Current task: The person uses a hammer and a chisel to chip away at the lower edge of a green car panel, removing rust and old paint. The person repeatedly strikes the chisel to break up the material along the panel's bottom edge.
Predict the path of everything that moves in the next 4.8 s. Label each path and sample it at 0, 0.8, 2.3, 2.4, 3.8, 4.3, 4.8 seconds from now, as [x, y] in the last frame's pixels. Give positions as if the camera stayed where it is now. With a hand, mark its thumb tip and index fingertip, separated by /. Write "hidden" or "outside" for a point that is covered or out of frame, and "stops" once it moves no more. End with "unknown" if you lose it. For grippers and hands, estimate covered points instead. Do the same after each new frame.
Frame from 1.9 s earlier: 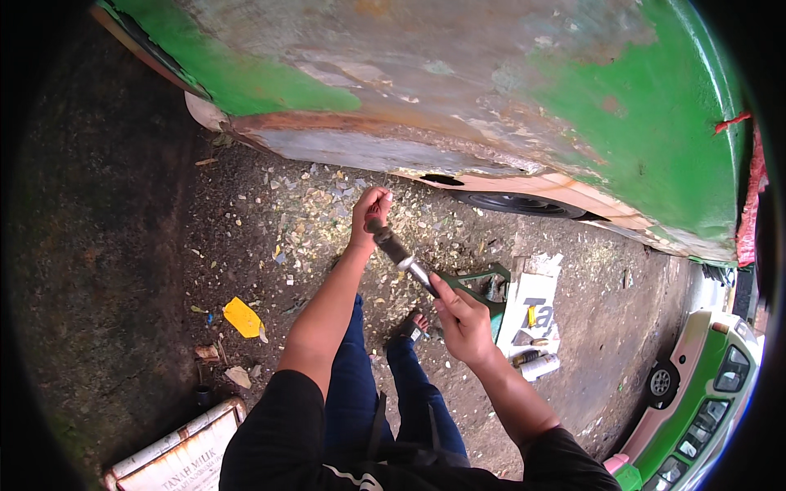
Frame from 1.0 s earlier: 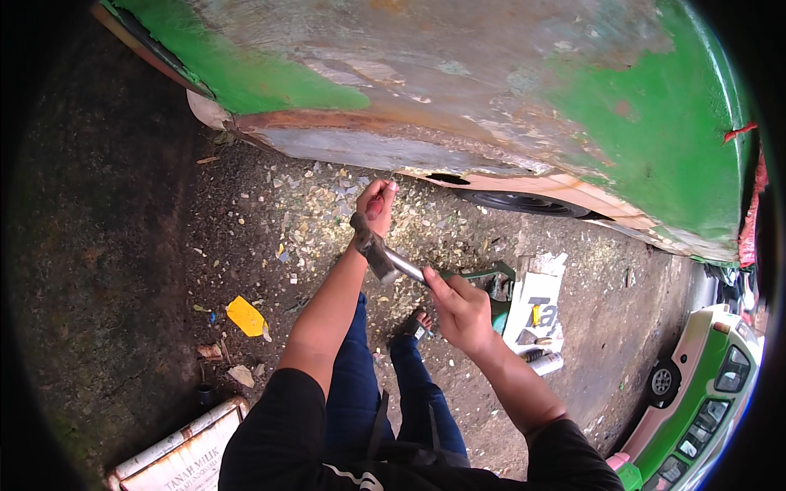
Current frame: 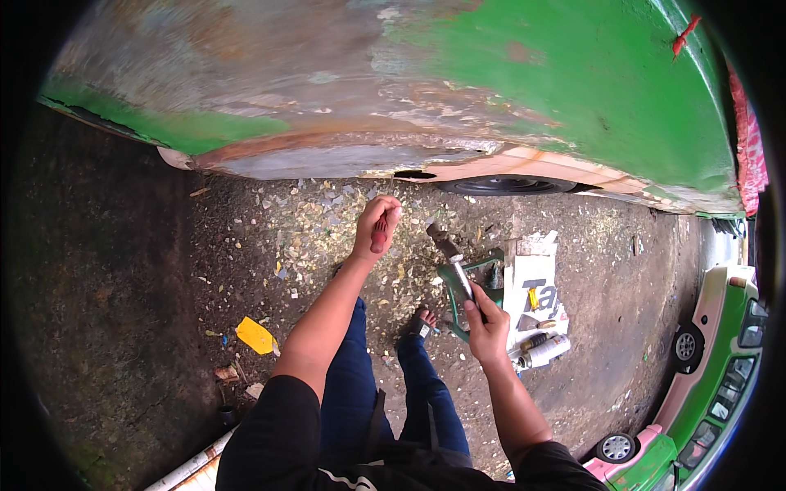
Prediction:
metal hammer with black grip: [461, 273] [480, 280] [506, 266] [513, 265] [484, 270] [461, 267] [471, 233]
red-handled chisel: [381, 228] [423, 209] [428, 195] [430, 195] [424, 212] [423, 195] [427, 186]
left hand: [399, 208]/[396, 210] [425, 204]/[422, 202] [433, 187]/[424, 190] [434, 186]/[424, 189] [429, 199]/[418, 198] [428, 188]/[422, 188] [433, 181]/[424, 182]
right hand: [468, 304]/[472, 283] [483, 310]/[488, 288] [490, 304]/[506, 279] [492, 303]/[511, 278] [473, 305]/[485, 283] [449, 298]/[464, 277] [462, 266]/[475, 247]

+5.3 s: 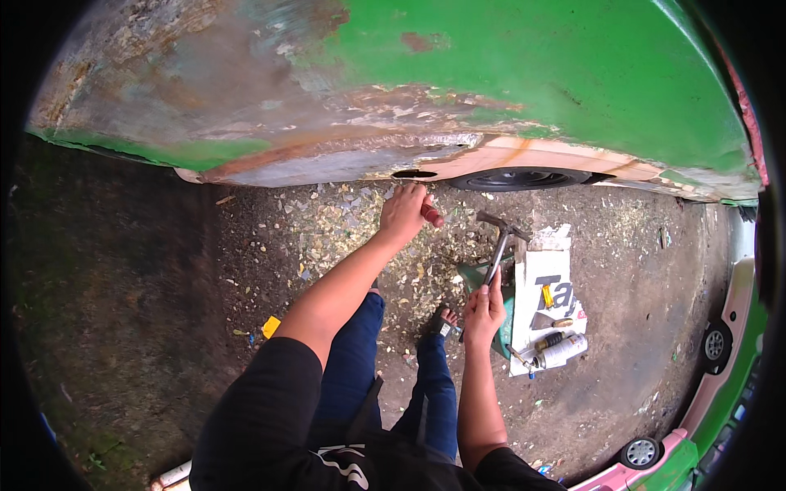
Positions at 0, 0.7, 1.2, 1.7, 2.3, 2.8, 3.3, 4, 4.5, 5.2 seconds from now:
metal hammer with black grip: [496, 258] [493, 275] [488, 238] [483, 254] [527, 294] [590, 370] [624, 396] [606, 340] [508, 369] [489, 332]
red-handled chisel: [426, 210] [422, 203] [428, 190] [407, 208] [390, 234] [335, 328] [303, 349] [301, 284] [419, 259] [429, 222]
left hand: [430, 200]/[420, 199] [427, 191]/[416, 193] [429, 178]/[422, 183] [414, 200]/[405, 202] [406, 230]/[390, 233] [366, 318]/[345, 313] [322, 335]/[318, 330] [322, 274]/[308, 276] [416, 265]/[431, 257] [428, 231]/[427, 220]
right hand: [482, 287]/[497, 268] [463, 297]/[482, 276] [473, 272]/[487, 249] [471, 286]/[486, 265] [521, 335]/[532, 308] [583, 404]/[587, 375] [618, 417]/[607, 402] [600, 372]/[586, 356] [495, 388]/[493, 374] [477, 347]/[474, 339]

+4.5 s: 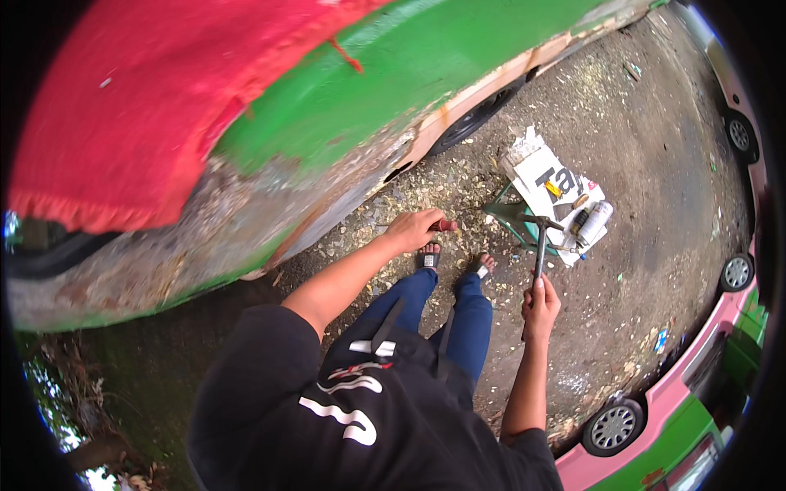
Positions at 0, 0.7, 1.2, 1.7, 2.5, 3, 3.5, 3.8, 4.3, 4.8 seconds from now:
metal hammer with black grip: [539, 260] [520, 244] [489, 224] [483, 214] [481, 196] [499, 188] [467, 198] [473, 194] [455, 194] [476, 198]
red-handled chisel: [434, 226] [429, 195] [432, 186] [432, 180] [431, 172] [429, 172] [427, 170] [425, 174] [428, 179] [428, 170]
left hand: [434, 231]/[440, 219] [433, 202]/[427, 195] [431, 190]/[430, 184] [430, 185]/[427, 178] [421, 174]/[423, 170] [423, 176]/[420, 171] [422, 173]/[420, 170] [423, 179]/[420, 173] [420, 180]/[420, 177] [433, 177]/[420, 170]
right hand: [537, 280]/[532, 271] [517, 259]/[513, 255] [489, 241]/[483, 238] [481, 226]/[485, 214] [479, 206]/[484, 194] [494, 200]/[501, 189] [466, 208]/[469, 196] [472, 205]/[476, 192] [458, 206]/[460, 192] [476, 212]/[481, 199]

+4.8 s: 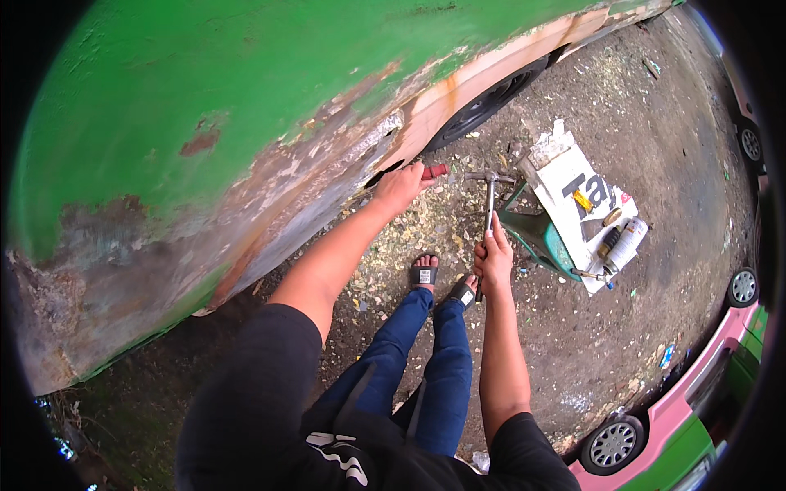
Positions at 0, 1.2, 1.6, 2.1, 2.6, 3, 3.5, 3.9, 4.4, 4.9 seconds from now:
metal hammer with black grip: [489, 212] [512, 189] [483, 194] [484, 194] [458, 206] [504, 203] [509, 230] [480, 221] [471, 220] [494, 226]
red-handled chisel: [425, 173] [415, 170] [417, 174] [416, 173] [405, 176] [428, 205] [431, 197] [430, 195] [422, 182] [425, 201]
left hand: [432, 183]/[415, 173] [418, 178]/[405, 171] [417, 180]/[407, 172] [416, 179]/[406, 173] [406, 185]/[396, 179] [424, 211]/[428, 196] [423, 203]/[430, 191] [422, 196]/[426, 188] [418, 189]/[416, 179] [415, 204]/[417, 197]
right hand: [489, 232]/[494, 214] [498, 203]/[503, 188] [482, 208]/[487, 190] [484, 210]/[486, 192] [459, 223]/[459, 205] [501, 226]/[508, 206] [504, 249]/[511, 231] [480, 239]/[483, 222] [476, 235]/[478, 218] [494, 244]/[498, 225]

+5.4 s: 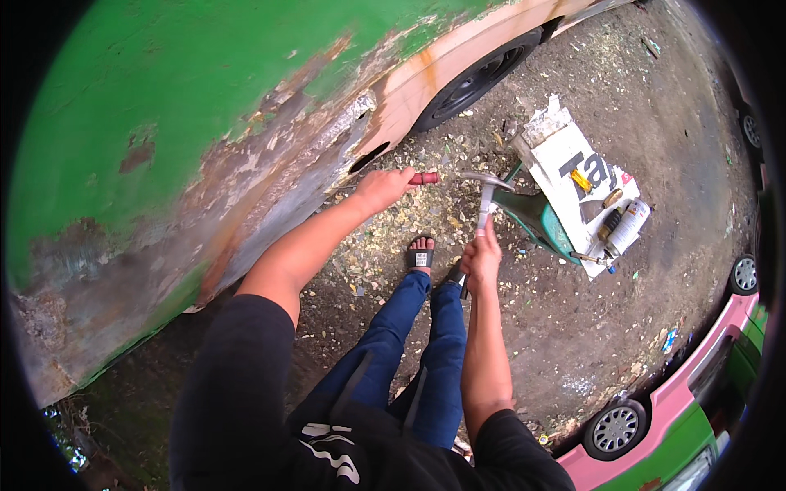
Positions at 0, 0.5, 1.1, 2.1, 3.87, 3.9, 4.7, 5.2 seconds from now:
metal hammer with black grip: [483, 220] [489, 211] [465, 206] [495, 197] [469, 253] [469, 254] [422, 257] [423, 255]
red-handled chisel: [414, 179] [411, 178] [408, 173] [394, 208] [355, 249] [357, 250] [371, 236] [367, 208]
left hand: [413, 185]/[403, 177] [410, 187]/[401, 178] [410, 179]/[400, 171] [395, 215]/[385, 206] [371, 238]/[354, 242] [371, 237]/[354, 241] [377, 218]/[365, 227] [369, 191]/[361, 208]
right hand: [480, 231]/[485, 216] [486, 224]/[492, 210] [465, 220]/[469, 205] [493, 213]/[499, 198] [474, 284]/[476, 254] [473, 286]/[475, 256] [444, 283]/[428, 261] [445, 278]/[433, 255]

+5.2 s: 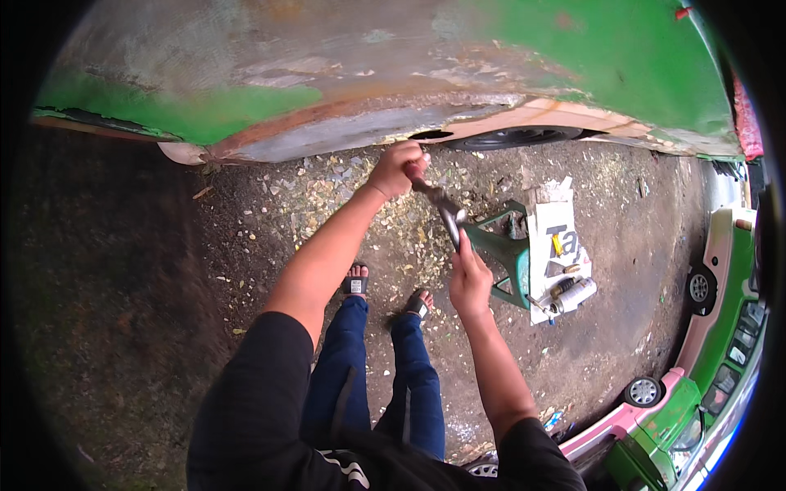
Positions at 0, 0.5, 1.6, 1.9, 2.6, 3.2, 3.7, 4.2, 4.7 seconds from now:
metal hammer with black grip: [452, 230] [478, 253] [467, 258] [468, 256] [478, 241] [451, 222] [470, 248] [472, 247] [481, 271]
red-handled chisel: [413, 171] [403, 192] [408, 186] [408, 181] [418, 169] [403, 168] [415, 186] [414, 180] [398, 207]
left hand: [423, 159]/[407, 167] [423, 179]/[404, 181] [422, 179]/[407, 181] [423, 170]/[406, 173] [429, 164]/[412, 168] [418, 158]/[403, 165] [430, 176]/[413, 180] [428, 172]/[415, 176] [415, 194]/[398, 197]
right hand: [459, 257]/[463, 232] [466, 281]/[473, 265] [460, 289]/[473, 264] [462, 285]/[472, 263] [471, 268]/[485, 244] [448, 255]/[461, 228] [458, 277]/[476, 253] [462, 275]/[472, 252] [476, 299]/[485, 279]

